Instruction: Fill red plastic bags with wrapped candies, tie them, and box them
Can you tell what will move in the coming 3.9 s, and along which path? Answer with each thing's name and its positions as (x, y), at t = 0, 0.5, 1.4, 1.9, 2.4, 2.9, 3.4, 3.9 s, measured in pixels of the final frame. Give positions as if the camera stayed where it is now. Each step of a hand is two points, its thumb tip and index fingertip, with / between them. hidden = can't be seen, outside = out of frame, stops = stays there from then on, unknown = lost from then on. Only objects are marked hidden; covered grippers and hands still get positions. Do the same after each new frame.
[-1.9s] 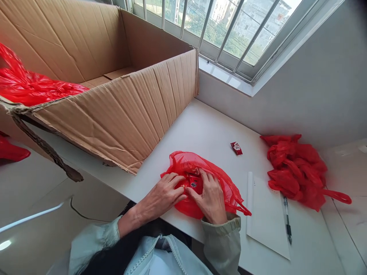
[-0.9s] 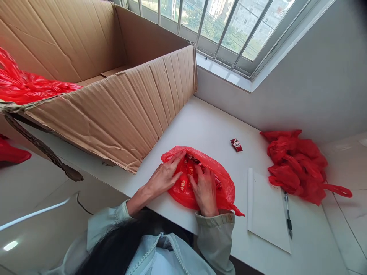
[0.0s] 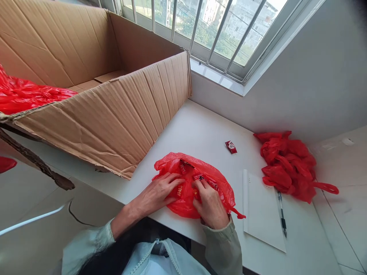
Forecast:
left hand: (175, 197)/(187, 184) (178, 193)/(185, 194) (182, 172)/(191, 169) (188, 177)/(189, 178) (171, 180)/(178, 170) (178, 181)/(177, 163) (173, 179)/(179, 161) (179, 178)/(186, 171)
right hand: (201, 199)/(191, 191) (233, 159)/(234, 154) (209, 172)/(210, 158) (204, 183)/(201, 175) (204, 185)/(206, 170) (189, 183)/(185, 178) (187, 185)/(186, 182) (196, 169)/(192, 164)

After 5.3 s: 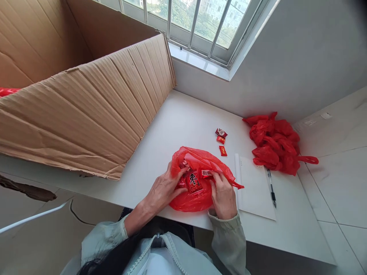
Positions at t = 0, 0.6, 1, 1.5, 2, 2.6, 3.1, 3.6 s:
red plastic bag with candies: (198, 179) (197, 180) (191, 178) (189, 184) (189, 180) (187, 182) (195, 156) (192, 161)
left hand: (186, 187)/(189, 168) (187, 187)/(188, 165) (170, 170)/(175, 154) (165, 173)/(170, 163) (147, 173)/(156, 166) (152, 164)/(159, 160) (153, 142)/(140, 107) (111, 130)/(112, 140)
right hand: (213, 180)/(208, 171) (208, 175)/(209, 169) (218, 183)/(215, 178) (211, 203)/(216, 211) (229, 197)/(230, 185) (231, 174)/(226, 180) (257, 155)/(251, 154) (276, 163)/(275, 156)

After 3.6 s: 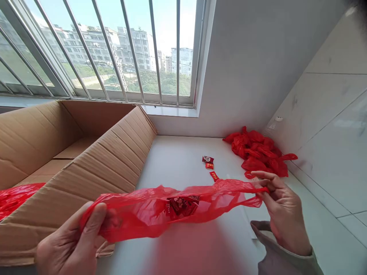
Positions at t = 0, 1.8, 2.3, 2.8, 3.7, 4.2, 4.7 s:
red plastic bag with candies: (179, 208) (182, 211) (186, 212) (184, 215) (183, 230) (179, 244) (187, 240)
left hand: (108, 205)/(109, 213) (151, 226)/(148, 228) unknown
right hand: (250, 182)/(250, 174) (220, 205)/(217, 196) (204, 218)/(203, 191) (210, 191)/(203, 194) (187, 209)/(180, 212) (188, 231)/(177, 218) (198, 221)/(191, 193)

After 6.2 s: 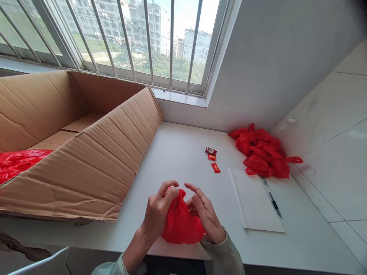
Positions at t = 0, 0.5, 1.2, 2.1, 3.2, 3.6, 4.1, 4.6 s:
red plastic bag with candies: (182, 222) (180, 221) (181, 221) (182, 211) (185, 206) stops
left hand: (174, 194)/(178, 201) (177, 202)/(176, 212) (180, 199)/(185, 199) (157, 197)/(167, 183) (159, 190)/(159, 216) (182, 208)/(182, 228) (179, 193)/(175, 206) (185, 197)/(183, 203)
right hand: (191, 197)/(184, 186) (190, 201)/(183, 203) (185, 207)/(183, 210) (226, 194)/(217, 197) (204, 174)/(198, 183) (183, 178)/(181, 185) (205, 171)/(198, 177) (182, 206)/(179, 207)

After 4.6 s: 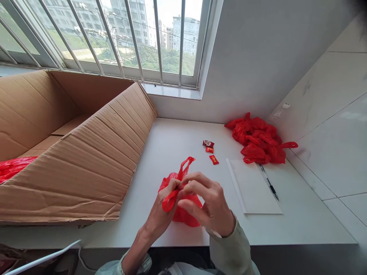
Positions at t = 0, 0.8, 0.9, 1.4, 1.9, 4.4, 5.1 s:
red plastic bag with candies: (182, 200) (179, 200) (178, 200) (180, 202) (177, 210) hidden hidden
left hand: (183, 191)/(182, 197) (180, 195)/(173, 196) (181, 197)/(172, 199) (180, 197)/(181, 206) (175, 195)/(181, 195) unknown
right hand: (179, 200)/(177, 202) (193, 203)/(192, 214) (191, 207)/(193, 216) (183, 189)/(177, 185) (184, 195)/(180, 195) unknown

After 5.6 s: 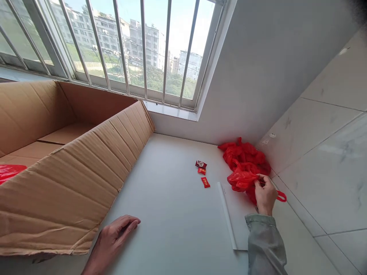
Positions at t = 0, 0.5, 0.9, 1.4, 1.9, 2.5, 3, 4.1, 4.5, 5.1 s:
red plastic bag with candies: (242, 181) (239, 178) (174, 220) (173, 223) (178, 220) (175, 216) (180, 221) (183, 240) (180, 243) (173, 237)
left hand: (139, 223)/(140, 227) (139, 224)/(140, 227) (161, 233)/(160, 210) (162, 226)/(171, 222) (168, 234)/(175, 217) (147, 212)/(140, 195) (118, 216)/(132, 211) (134, 269)/outside (148, 244)/(162, 223) (127, 227)/(140, 218)
right hand: (257, 180)/(256, 176) (252, 173)/(249, 169) (192, 230)/(190, 215) (185, 223)/(185, 218) (186, 226)/(189, 204) (209, 215)/(213, 203) (228, 224)/(229, 218) (263, 245)/(259, 256) (226, 261)/(229, 246) (207, 247)/(203, 219)

